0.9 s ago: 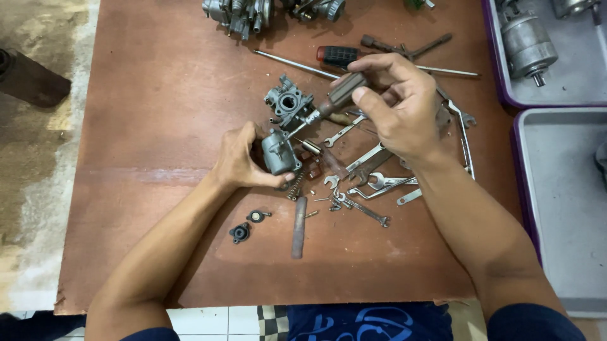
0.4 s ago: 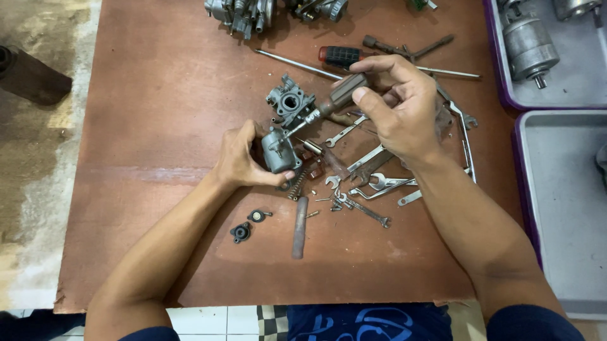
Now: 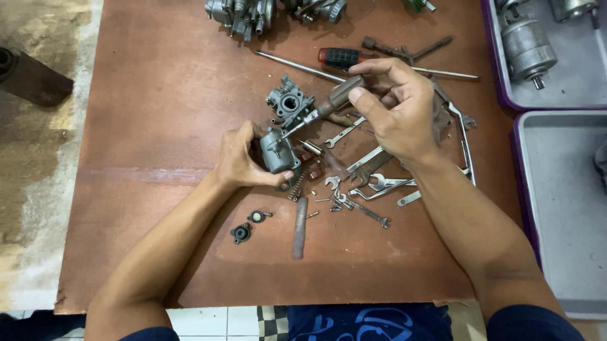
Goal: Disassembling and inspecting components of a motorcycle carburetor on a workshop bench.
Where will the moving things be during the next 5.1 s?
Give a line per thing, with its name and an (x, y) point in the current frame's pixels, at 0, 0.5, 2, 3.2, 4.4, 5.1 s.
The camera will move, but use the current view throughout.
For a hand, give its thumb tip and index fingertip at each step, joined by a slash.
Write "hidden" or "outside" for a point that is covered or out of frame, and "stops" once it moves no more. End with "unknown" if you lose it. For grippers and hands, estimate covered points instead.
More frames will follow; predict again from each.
gray metal carburetor float bowl: (278, 152) (274, 151) (269, 159) (263, 159) (267, 157) (265, 151)
brown-handled screwdriver: (326, 108) (322, 108) (320, 153) (310, 152) (314, 149) (306, 142)
left hand: (289, 170)/(261, 143) (287, 170)/(259, 142) (276, 184)/(264, 141) (264, 181)/(262, 145) (271, 184)/(263, 144) (269, 178)/(264, 138)
right hand: (354, 95)/(356, 70) (351, 100)/(350, 70) (326, 162)/(314, 151) (311, 166)/(301, 156) (309, 156)/(313, 146) (308, 151)/(311, 144)

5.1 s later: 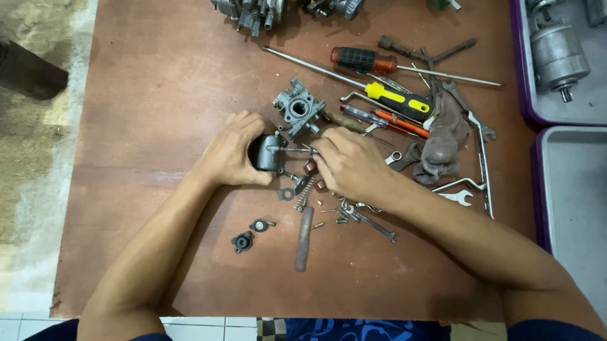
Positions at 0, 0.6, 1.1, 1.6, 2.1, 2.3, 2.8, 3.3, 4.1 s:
brown-handled screwdriver: (314, 151) (307, 153) (359, 146) (373, 156) stops
right hand: (314, 155)/(318, 149) (311, 156)/(317, 150) (356, 151)/(359, 141) (310, 156)/(309, 151) (281, 158)/(277, 153) stops

